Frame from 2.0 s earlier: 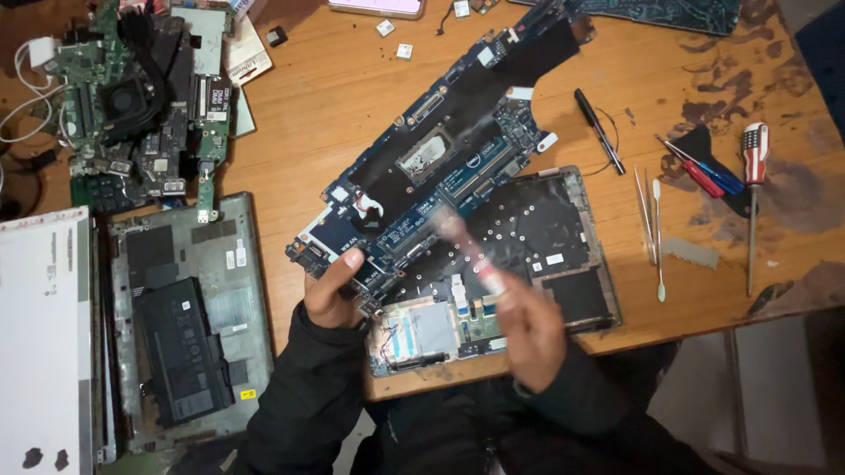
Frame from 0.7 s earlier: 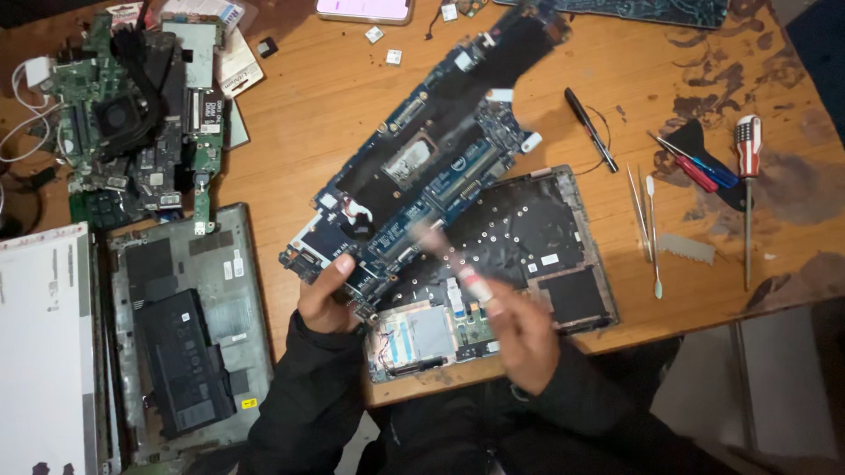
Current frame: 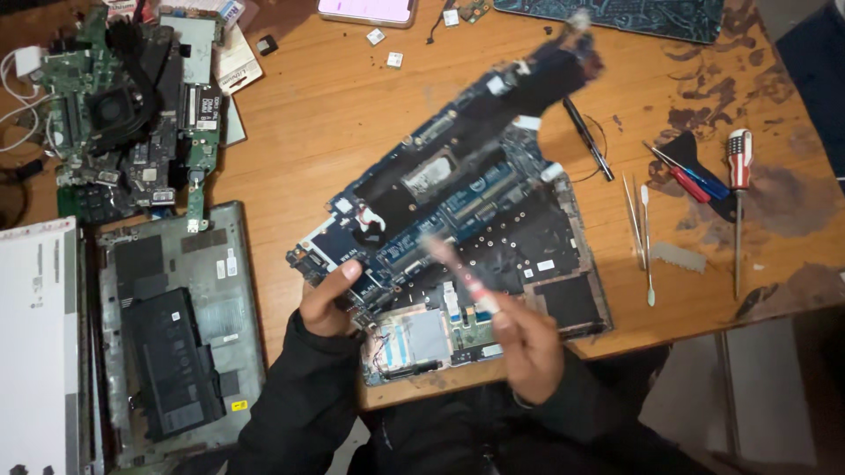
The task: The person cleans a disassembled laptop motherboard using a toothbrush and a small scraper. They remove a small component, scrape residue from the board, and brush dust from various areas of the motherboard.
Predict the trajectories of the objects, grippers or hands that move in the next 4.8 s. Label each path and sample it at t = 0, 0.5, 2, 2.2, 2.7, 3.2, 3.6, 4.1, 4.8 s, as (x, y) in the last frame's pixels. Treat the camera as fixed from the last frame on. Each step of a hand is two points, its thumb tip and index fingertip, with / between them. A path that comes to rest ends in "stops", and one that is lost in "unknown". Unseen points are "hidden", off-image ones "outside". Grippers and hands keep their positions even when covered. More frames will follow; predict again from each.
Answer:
blue laptop motherboard: (433, 181) (457, 200) (470, 206) (467, 205) (470, 203) (472, 204) (470, 201) (467, 197) (464, 193)
pink and white toothbrush: (475, 289) (465, 308) (468, 325) (465, 327) (471, 328) (490, 326) (472, 330) (461, 342) (513, 306)
left hand: (353, 269)/(363, 226) (365, 275)/(377, 231) (375, 278)/(392, 232) (373, 274)/(387, 228) (378, 275)/(387, 228) (377, 274)/(386, 229) (377, 274)/(386, 227) (376, 272)/(386, 227) (372, 268)/(386, 224)
right hand: (500, 313)/(483, 290) (492, 322)/(474, 304) (500, 335)/(484, 315) (501, 340)/(484, 318) (503, 339)/(485, 318) (510, 342)/(491, 325) (505, 344)/(489, 322) (498, 353)/(485, 328) (533, 330)/(520, 310)

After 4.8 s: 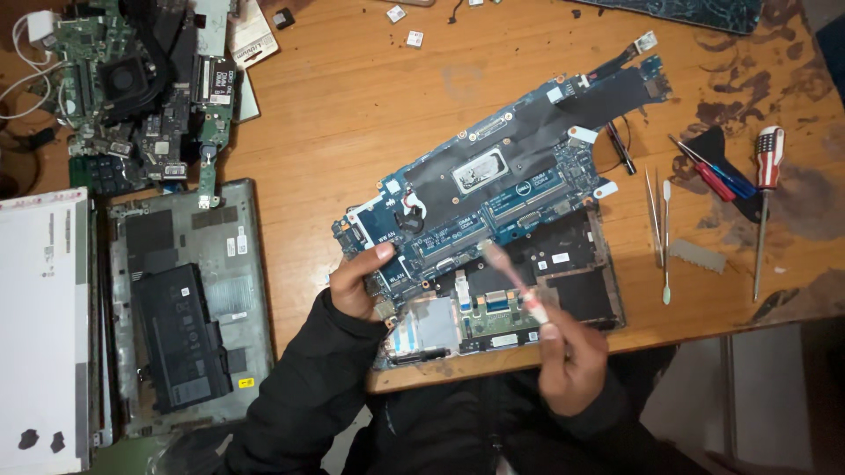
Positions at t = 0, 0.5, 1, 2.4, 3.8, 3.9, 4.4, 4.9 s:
blue laptop motherboard: (485, 179) (485, 180) (484, 179) (493, 194) (503, 203) (503, 204) (493, 197) (497, 199)
pink and white toothbrush: (528, 297) (527, 300) (569, 282) (643, 246) (630, 245) (632, 246) (637, 251) (640, 251)
left hand: (388, 252)/(404, 208) (387, 248)/(403, 208) (385, 249)/(407, 209) (391, 258)/(412, 214) (398, 263)/(414, 217) (398, 266)/(415, 217) (388, 259)/(406, 215) (390, 258)/(406, 214)
right hand: (548, 322)/(535, 301) (551, 324)/(532, 304) (583, 313)/(564, 293) (652, 283)/(628, 266) (644, 277)/(633, 255) (646, 275)/(631, 254) (653, 283)/(635, 259) (654, 280)/(636, 258)

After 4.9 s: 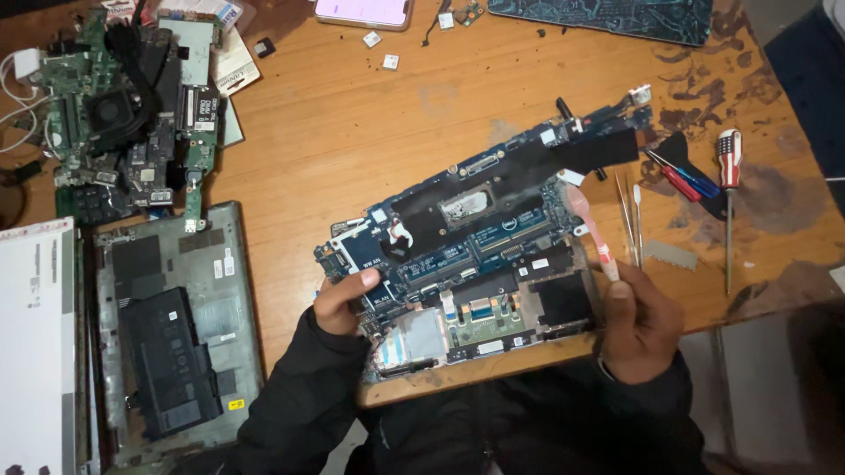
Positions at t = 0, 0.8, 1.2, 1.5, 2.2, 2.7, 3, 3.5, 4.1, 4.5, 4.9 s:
blue laptop motherboard: (470, 214) (450, 183) (438, 178) (442, 181) (436, 184) stops
pink and white toothbrush: (605, 256) (520, 283) (440, 329) (432, 346) (428, 348) (430, 342) (440, 328) (435, 334) (424, 353) (417, 368) (423, 353)
left hand: (370, 275)/(384, 232) (353, 243)/(377, 217) (300, 246)/(378, 230) (284, 246)/(364, 222) (289, 242)/(360, 224) (287, 244)/(353, 224) stops
right hand: (618, 282)/(602, 262) (533, 316)/(519, 306) (455, 357)/(442, 348) (453, 362)/(438, 354) (455, 358)/(434, 344) (449, 357)/(438, 354) (457, 352)/(448, 344) (452, 357)/(445, 353) (445, 377)/(438, 376) (442, 383)/(439, 389) (433, 375)/(431, 389)

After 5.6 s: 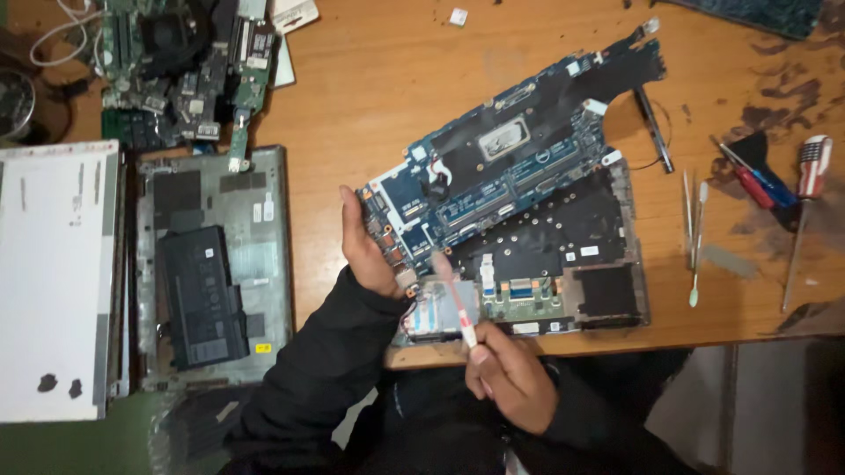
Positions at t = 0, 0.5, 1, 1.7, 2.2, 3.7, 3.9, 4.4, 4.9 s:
blue laptop motherboard: (508, 146) (511, 146) (503, 145) (499, 146) (493, 142) (467, 130) (465, 128) stops
pink and white toothbrush: (465, 321) (454, 334) (465, 339) (462, 341) (470, 346) (478, 341) (476, 337) (473, 336) (526, 325)
left hand: (343, 189)/(410, 181) (343, 186)/(411, 176) (339, 185)/(407, 175) (337, 192)/(405, 177) (333, 192)/(401, 176) (323, 218)/(389, 179) (322, 221)/(388, 181) (311, 234)/(373, 187) (318, 207)/(372, 176)
right hand: (473, 353)/(462, 363) (473, 354)/(464, 365) (482, 359)/(474, 367) (478, 358)/(474, 372) (488, 363)/(480, 376) (502, 349)/(496, 375) (503, 347)/(496, 371) (499, 348)/(493, 372) (519, 348)/(505, 354)

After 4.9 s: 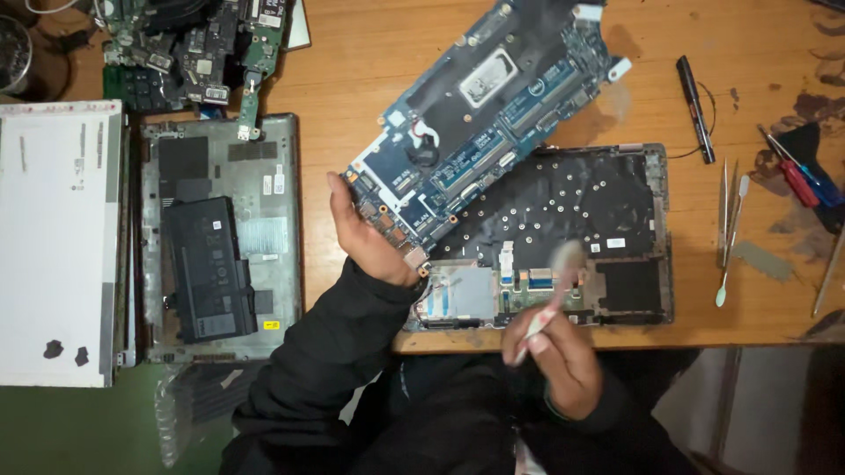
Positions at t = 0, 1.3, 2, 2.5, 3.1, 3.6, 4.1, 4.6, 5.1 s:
blue laptop motherboard: (491, 92) (554, 154) (537, 135) (544, 139) (547, 141) (552, 144) (548, 140) stops
pink and white toothbrush: (547, 314) (422, 303) (496, 293) (496, 292) (495, 288) (501, 278) (530, 262) (510, 269) (499, 280)
left hand: (330, 176)/(390, 144) (390, 155)/(456, 158) (370, 155)/(420, 152) (373, 156)/(426, 153) (375, 160)/(431, 156) (377, 161)/(439, 158) (374, 158)/(433, 155) stops
right hand: (538, 338)/(522, 342) (450, 304)/(443, 277) (533, 294)/(525, 285) (540, 297)/(527, 284) (525, 287)/(514, 277) (530, 277)/(519, 268) (565, 265)/(552, 254) (549, 264)/(537, 252) (532, 281)/(520, 269)

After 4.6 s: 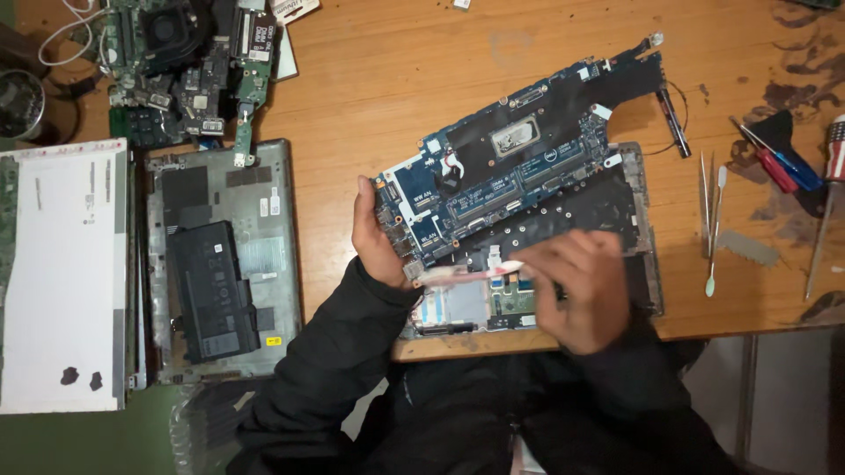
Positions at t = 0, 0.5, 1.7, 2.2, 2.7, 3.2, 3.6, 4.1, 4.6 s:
blue laptop motherboard: (519, 145) (523, 145) (541, 159) (541, 161) (545, 159) (541, 166) (538, 159) (543, 164) (547, 170)
pink and white toothbrush: (496, 270) (486, 282) (478, 275) (498, 265) (487, 268) (483, 273) (537, 257) (460, 257) (456, 259)
left hand: (361, 177)/(417, 169) (363, 176)/(414, 169) (372, 181)/(427, 176) (370, 177)/(427, 174) (371, 179)/(428, 175) (371, 181)/(426, 175) (360, 180)/(420, 177) (354, 184)/(427, 205) (364, 187)/(424, 213)
right hand: (533, 263)/(520, 253) (518, 280)/(505, 270) (511, 264)/(495, 258) (527, 250)/(514, 254) (519, 255)/(507, 251) (511, 263)/(500, 259) (556, 272)/(548, 264) (469, 281)/(471, 275) (464, 283)/(462, 282)

